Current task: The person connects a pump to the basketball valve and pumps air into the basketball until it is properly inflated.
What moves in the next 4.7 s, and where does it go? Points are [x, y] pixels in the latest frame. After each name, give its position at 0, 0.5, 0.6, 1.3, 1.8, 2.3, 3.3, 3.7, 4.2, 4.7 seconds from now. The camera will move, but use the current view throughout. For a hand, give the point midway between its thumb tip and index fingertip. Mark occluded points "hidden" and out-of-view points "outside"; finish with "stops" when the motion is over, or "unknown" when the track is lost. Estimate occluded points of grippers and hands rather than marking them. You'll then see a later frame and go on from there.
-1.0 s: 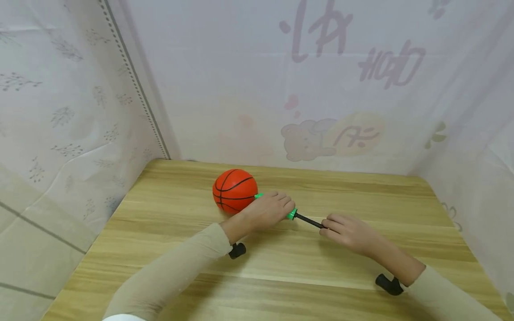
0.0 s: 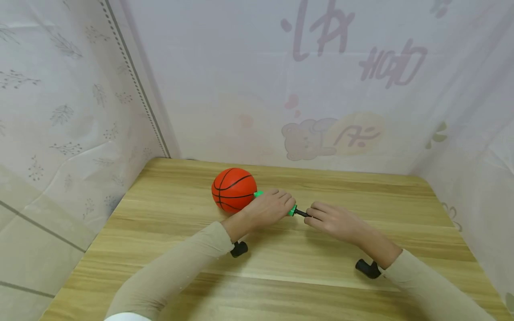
right hand: [303, 221] [309, 224] [315, 228] [317, 227] [299, 218] [318, 230] [299, 219] [306, 225] [328, 235] [303, 220]

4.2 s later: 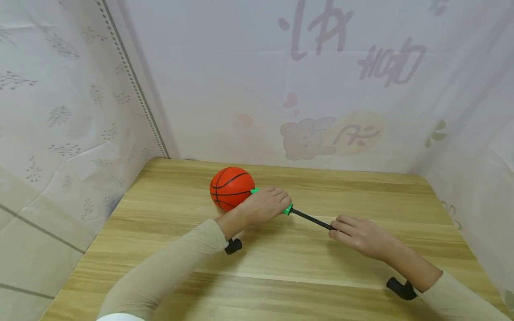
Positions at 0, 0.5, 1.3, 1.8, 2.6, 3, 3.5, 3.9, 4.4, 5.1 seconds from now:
right hand: [327, 234] [302, 219] [323, 231] [317, 225] [302, 219] [326, 229] [320, 226] [300, 217] [319, 225] [315, 222]

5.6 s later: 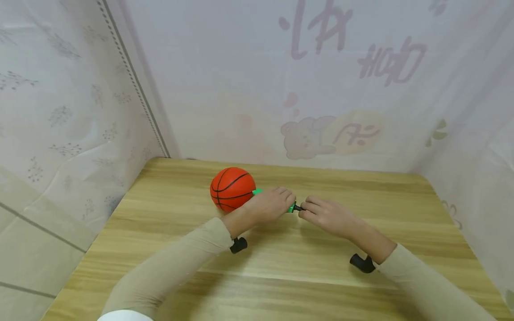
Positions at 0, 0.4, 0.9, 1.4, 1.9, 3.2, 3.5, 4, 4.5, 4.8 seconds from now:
small orange basketball: [233, 190] [233, 190] [239, 188] [242, 190] [243, 192] stops
left hand: [282, 207] [276, 195] [243, 186] [249, 188] stops
right hand: [298, 215] [299, 211] [305, 210] [303, 211] [289, 199] [263, 198] [263, 199] [264, 199] stops

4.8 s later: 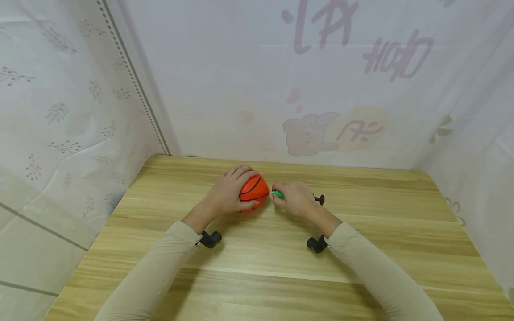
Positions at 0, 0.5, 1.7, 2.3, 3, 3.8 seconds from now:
green hand pump with black plunger: [296, 196] [298, 197] [302, 198] [313, 197] [327, 201] [327, 203]
right hand: [269, 198] [270, 198] [274, 200] [284, 198] [302, 202] [302, 204]

